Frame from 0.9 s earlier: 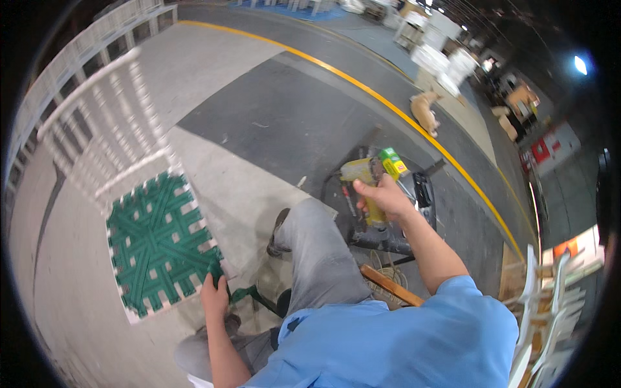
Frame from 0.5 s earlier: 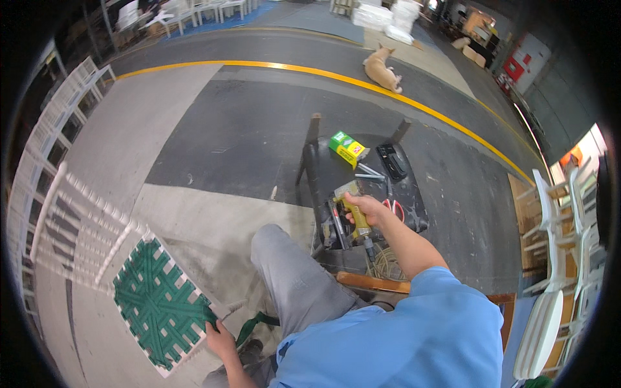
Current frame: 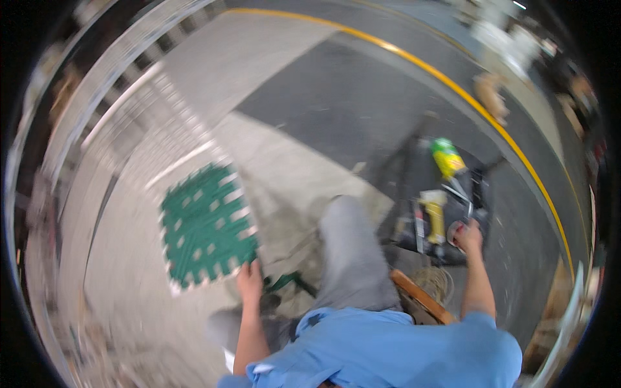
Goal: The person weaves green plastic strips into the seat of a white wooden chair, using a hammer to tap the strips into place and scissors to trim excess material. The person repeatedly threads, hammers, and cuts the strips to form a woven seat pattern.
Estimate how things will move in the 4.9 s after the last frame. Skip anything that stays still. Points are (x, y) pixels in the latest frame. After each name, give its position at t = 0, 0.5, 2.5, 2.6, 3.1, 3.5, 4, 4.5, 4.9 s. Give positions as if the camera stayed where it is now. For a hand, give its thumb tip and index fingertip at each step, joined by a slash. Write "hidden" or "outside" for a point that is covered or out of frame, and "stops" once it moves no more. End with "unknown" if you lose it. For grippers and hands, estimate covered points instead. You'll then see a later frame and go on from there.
white wooden chair with green woven seat: (192, 199) (188, 204) (203, 208) stops
red-handled scissors: (465, 223) (404, 213) (451, 185) hidden hidden hidden hidden hidden hidden
loose green webbing strap: (284, 281) (268, 282) hidden hidden hidden hidden hidden hidden hidden
white fabric sheet: hidden hidden hidden hidden (198, 377) (218, 365) (217, 363) (217, 364) (220, 375)
left hand: (255, 262)/(253, 266) (231, 254)/(238, 251) (241, 264)/(249, 256) (253, 262)/(260, 255) (209, 327)/(214, 322) (228, 360)/(229, 363) (227, 359)/(232, 360) (241, 378)/(244, 378) outside
right hand: (455, 234)/(470, 221) (403, 222)/(410, 200) (448, 184)/(455, 172) (413, 153)/(418, 139) (320, 141)/(321, 125) (309, 161)/(309, 150) (307, 169)/(308, 160) stops

